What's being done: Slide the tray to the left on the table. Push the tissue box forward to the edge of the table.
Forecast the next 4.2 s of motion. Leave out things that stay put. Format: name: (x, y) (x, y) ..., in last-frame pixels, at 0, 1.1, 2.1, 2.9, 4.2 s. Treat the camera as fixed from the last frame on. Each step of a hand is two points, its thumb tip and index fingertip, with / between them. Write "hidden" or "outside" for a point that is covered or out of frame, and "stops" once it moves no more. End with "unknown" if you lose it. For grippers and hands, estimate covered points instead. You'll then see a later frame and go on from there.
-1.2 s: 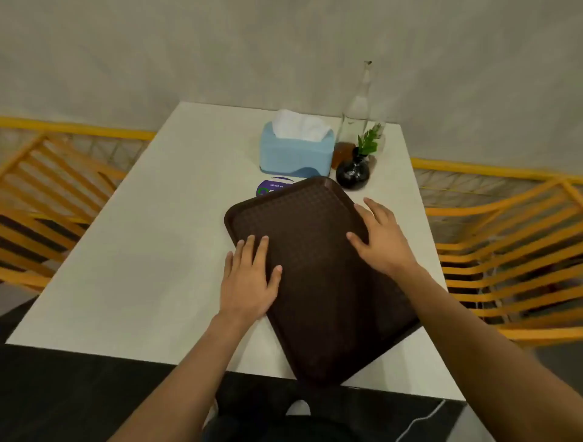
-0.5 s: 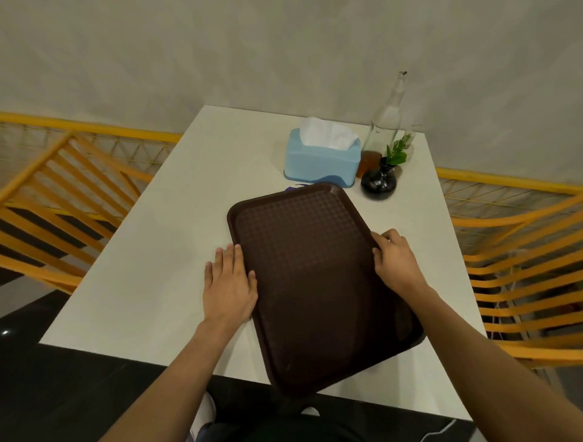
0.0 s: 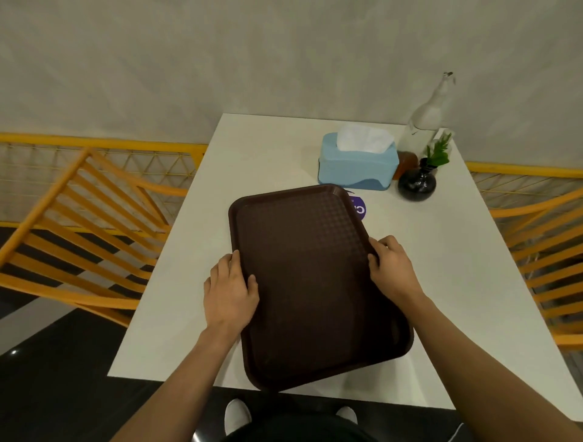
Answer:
dark brown plastic tray: (312, 281) (253, 265) (235, 241) (234, 242) (242, 213)
left hand: (253, 274)/(235, 254) (205, 261)/(190, 235) (191, 239)/(176, 213) (191, 240)/(174, 213) (352, 173)/(324, 148)
right hand: (370, 254)/(368, 241) (306, 264)/(331, 241) (286, 245)/(311, 224) (285, 243)/(310, 223) (375, 170)/(398, 151)

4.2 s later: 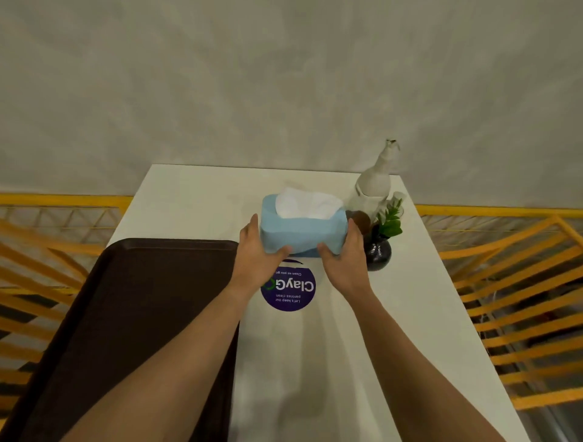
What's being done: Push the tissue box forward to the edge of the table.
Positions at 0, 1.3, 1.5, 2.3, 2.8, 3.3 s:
light blue tissue box: (303, 224) (220, 188) (190, 183) (174, 169) (178, 164) (179, 164)
left hand: (293, 248)/(261, 216) (198, 202)/(180, 176) (165, 196)/(149, 171) (153, 177)/(139, 158) (155, 172)/(139, 152) (156, 172)/(141, 152)
right hand: (321, 243)/(345, 218) (241, 204)/(262, 185) (210, 197)/(231, 179) (191, 177)/(210, 164) stops

